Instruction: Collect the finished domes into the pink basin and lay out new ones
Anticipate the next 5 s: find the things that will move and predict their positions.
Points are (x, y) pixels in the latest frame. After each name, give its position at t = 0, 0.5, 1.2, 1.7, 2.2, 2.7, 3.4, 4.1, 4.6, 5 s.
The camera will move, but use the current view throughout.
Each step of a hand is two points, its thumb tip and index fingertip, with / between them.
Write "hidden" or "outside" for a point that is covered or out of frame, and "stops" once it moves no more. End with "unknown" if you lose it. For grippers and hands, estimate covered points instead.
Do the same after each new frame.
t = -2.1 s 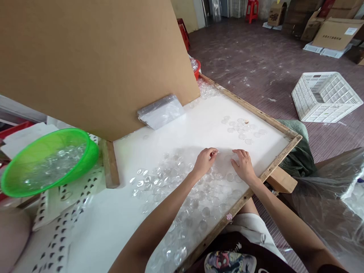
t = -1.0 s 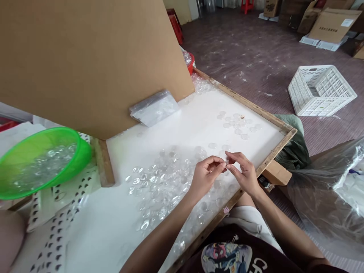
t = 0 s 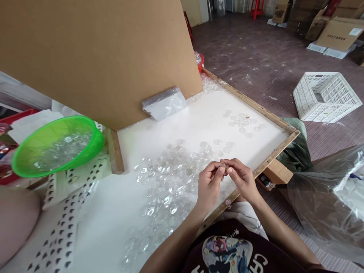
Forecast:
clear plastic dome: (224, 168) (225, 168) (225, 169) (225, 173) (225, 177) (231, 163) hidden hidden hidden hidden
clear plastic dome: hidden hidden hidden hidden hidden hidden hidden hidden (208, 141) (205, 134)
left hand: (226, 165)/(226, 172) (227, 166)/(228, 172) (226, 168)/(227, 173) (224, 174)/(223, 181) (224, 178)/(223, 184) (232, 161)/(231, 164) (226, 153)/(227, 143) (207, 152)/(206, 141) (210, 146)/(210, 142) (207, 140)/(206, 135)
right hand: (228, 170)/(221, 162) (228, 171)/(221, 163) (228, 171)/(221, 164) (225, 176)/(219, 167) (227, 176)/(219, 172) (244, 149)/(244, 145) (254, 145)/(251, 144) stops

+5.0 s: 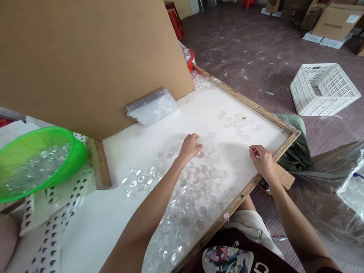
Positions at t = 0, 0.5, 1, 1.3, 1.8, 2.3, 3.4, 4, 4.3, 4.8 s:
left hand: (201, 146)/(200, 140) (201, 157)/(202, 154) (202, 159)/(202, 154) (204, 162)/(206, 158) (197, 152)/(200, 146) (197, 146)/(200, 141) (218, 158)/(223, 156) (220, 167)/(223, 163) (217, 159)/(222, 156) (211, 155)/(216, 149)

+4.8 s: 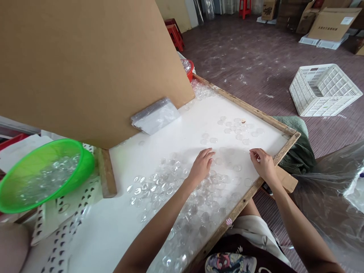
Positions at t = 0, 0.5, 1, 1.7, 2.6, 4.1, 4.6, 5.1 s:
left hand: (213, 159)/(217, 153) (228, 148)/(220, 135) (217, 155)/(216, 142) (216, 164)/(218, 163) (220, 161)/(210, 147) (214, 152)/(215, 151) (210, 153)/(209, 149) (209, 159)/(210, 155)

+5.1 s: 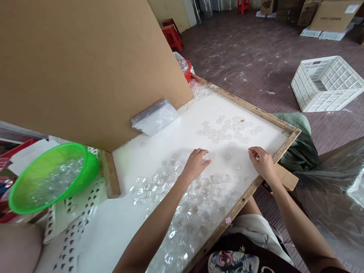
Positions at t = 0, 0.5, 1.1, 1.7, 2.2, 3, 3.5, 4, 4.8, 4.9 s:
left hand: (208, 159)/(210, 155) (206, 161)/(208, 158) (226, 154)/(219, 140) (211, 133)/(208, 125) (208, 145)/(211, 146) (210, 145)/(214, 144) (222, 145)/(224, 145) (221, 146)/(225, 143) (218, 149)/(217, 144) (218, 150)/(218, 146)

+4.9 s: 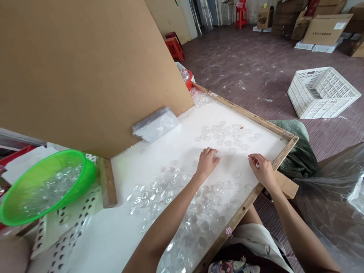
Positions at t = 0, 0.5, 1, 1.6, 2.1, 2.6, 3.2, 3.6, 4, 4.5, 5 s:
left hand: (218, 157)/(218, 153) (212, 160)/(205, 148) (216, 145)/(207, 135) (202, 151)/(204, 152) (202, 149)/(203, 148) (221, 145)/(209, 133) (219, 130)/(207, 120) (216, 136)/(199, 127) (215, 132)/(202, 121) (227, 129)/(220, 117) (235, 154)/(231, 133)
right hand: (250, 159)/(248, 158) (250, 159)/(248, 159) (250, 159)/(248, 158) (249, 159)/(248, 159) (249, 159)/(247, 159) (249, 159)/(247, 159) (250, 158)/(248, 157) (243, 153)/(251, 139) (237, 147)/(246, 132) (238, 138)/(245, 127) (261, 135)/(266, 125)

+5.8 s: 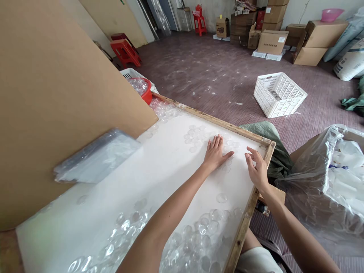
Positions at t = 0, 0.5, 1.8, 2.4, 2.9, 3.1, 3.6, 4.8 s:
left hand: (233, 152)/(222, 136) (228, 159)/(218, 142) (215, 221)/(210, 202) (219, 200)/(221, 190) (217, 195)/(220, 186) (223, 193)/(227, 188) (226, 188)/(229, 182) (237, 193)/(239, 187)
right hand: (248, 155)/(246, 149) (248, 155)/(245, 151) (228, 201)/(221, 198) (240, 178)/(241, 182) (245, 169)/(241, 164) (245, 163)/(242, 161) (243, 154)/(240, 153) (237, 147)/(238, 146)

